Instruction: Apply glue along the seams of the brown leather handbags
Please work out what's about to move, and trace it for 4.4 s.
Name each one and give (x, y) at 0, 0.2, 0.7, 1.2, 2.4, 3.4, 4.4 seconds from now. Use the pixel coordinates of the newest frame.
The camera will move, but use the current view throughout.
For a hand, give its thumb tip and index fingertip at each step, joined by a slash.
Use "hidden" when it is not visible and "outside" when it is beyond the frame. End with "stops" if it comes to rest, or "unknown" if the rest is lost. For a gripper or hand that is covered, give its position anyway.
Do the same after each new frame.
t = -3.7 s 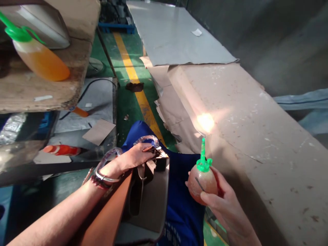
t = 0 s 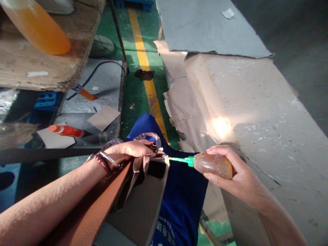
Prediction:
brown glue bottle with green nozzle: (211, 165) (212, 167) (210, 166) (207, 174) (210, 185) (192, 175) (186, 194)
brown leather handbag: (119, 202) (119, 200) (118, 201) (115, 203) hidden (107, 190) (104, 193)
right hand: (207, 172)/(208, 156) (207, 173)/(209, 157) (206, 174)/(207, 158) (202, 180)/(203, 163) (205, 192)/(206, 172) (189, 180)/(192, 166) (182, 202)/(183, 183)

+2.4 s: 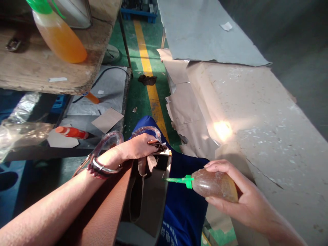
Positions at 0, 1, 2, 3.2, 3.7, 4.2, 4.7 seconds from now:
brown glue bottle with green nozzle: (213, 185) (195, 176) (189, 195) (190, 200) (203, 192) (191, 186) (190, 196)
brown leather handbag: hidden (113, 189) (110, 191) (110, 189) (126, 174) (113, 180) (109, 178)
right hand: (208, 192)/(208, 172) (191, 181)/(194, 167) (185, 203)/(186, 184) (185, 210)/(187, 191) (198, 198)/(201, 180) (186, 192)/(191, 178) (183, 202)/(186, 189)

